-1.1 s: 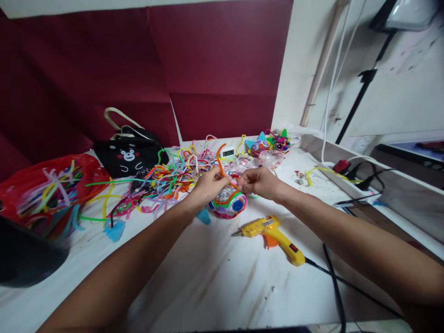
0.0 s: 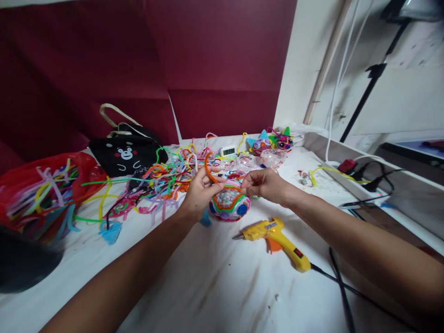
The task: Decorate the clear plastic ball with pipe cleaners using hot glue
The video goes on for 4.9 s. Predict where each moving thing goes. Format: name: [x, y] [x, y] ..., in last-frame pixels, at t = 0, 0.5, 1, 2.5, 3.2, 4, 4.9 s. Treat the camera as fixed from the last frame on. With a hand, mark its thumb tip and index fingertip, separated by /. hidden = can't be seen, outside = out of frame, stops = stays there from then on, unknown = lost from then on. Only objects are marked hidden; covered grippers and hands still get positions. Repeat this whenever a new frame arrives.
yellow hot glue gun: [273, 230] [273, 230] [273, 230] [275, 233] [289, 188] [281, 192] [281, 192]
orange pipe cleaner: [212, 178] [208, 188] [208, 192] [203, 190] stops
left hand: [226, 186]/[217, 173] [221, 190]/[233, 189] [219, 190]/[235, 189] [217, 189]/[231, 189] stops
right hand: [242, 194]/[244, 191] [237, 193]/[241, 188] [243, 191]/[245, 188] [288, 250]/[285, 247] [283, 208]/[286, 195] [277, 213]/[280, 201] [277, 211]/[279, 202]

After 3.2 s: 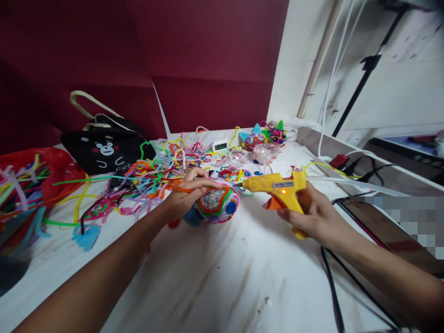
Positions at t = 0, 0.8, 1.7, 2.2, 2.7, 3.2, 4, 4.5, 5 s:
yellow hot glue gun: [281, 187] [273, 191] [272, 191] [272, 190] [272, 190] [273, 189] [271, 190] [278, 197] [277, 221]
right hand: [275, 209]/[278, 194] [268, 214]/[271, 200] [268, 212]/[270, 201] [267, 211]/[271, 202] [268, 210]/[270, 202] [268, 209]/[271, 201] [267, 211]/[270, 204] [276, 215]/[276, 210] [280, 238]/[277, 238]

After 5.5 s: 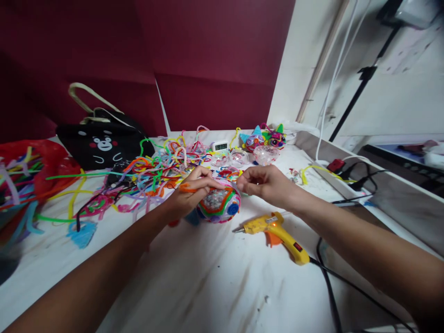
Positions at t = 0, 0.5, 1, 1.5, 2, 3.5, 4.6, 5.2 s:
orange pipe cleaner: [190, 191] [191, 191] [191, 191] [190, 182] [188, 179] [188, 173] [213, 186] [214, 186]
left hand: [209, 186]/[223, 189] [209, 187]/[223, 190] [211, 186]/[225, 189] [209, 186]/[211, 184] [210, 186]/[209, 181] [197, 182]/[202, 180] [208, 187]/[208, 188] [204, 190]/[208, 188]
right hand: [237, 189]/[241, 190] [226, 192]/[235, 190] [230, 194]/[237, 184] [225, 195]/[237, 187] [226, 194]/[236, 184] [228, 193]/[235, 179] stops

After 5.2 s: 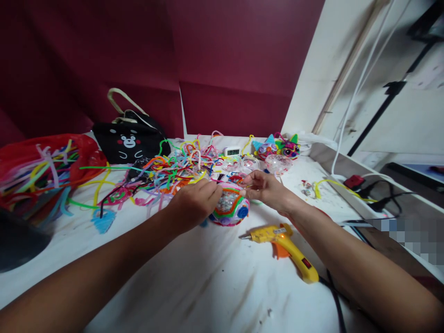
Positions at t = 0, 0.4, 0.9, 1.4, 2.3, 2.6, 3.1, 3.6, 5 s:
yellow hot glue gun: [282, 236] [282, 236] [282, 236] [282, 236] [282, 236] [282, 236] [282, 235] [283, 236] [293, 200]
right hand: [240, 197]/[247, 184] [241, 197]/[247, 184] [237, 195]/[246, 185] [238, 196]/[247, 184] [239, 195]/[246, 184] [244, 187]/[250, 181] [292, 253]/[293, 249] [290, 257]/[294, 257] [289, 218]/[288, 207]

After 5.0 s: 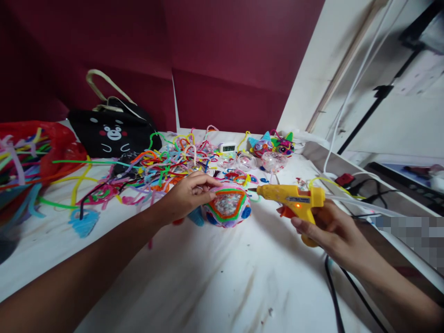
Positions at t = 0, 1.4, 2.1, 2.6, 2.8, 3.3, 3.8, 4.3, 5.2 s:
yellow hot glue gun: [295, 198] [286, 202] [266, 212] [263, 219] [266, 220] [271, 223] [275, 224] [274, 222] [268, 225]
right hand: [292, 217]/[289, 206] [284, 222]/[280, 212] [272, 235]/[267, 219] [273, 238]/[268, 222] [275, 238]/[270, 222] [279, 242]/[274, 223] [282, 244]/[277, 225] [280, 240]/[277, 220] [278, 242]/[271, 224]

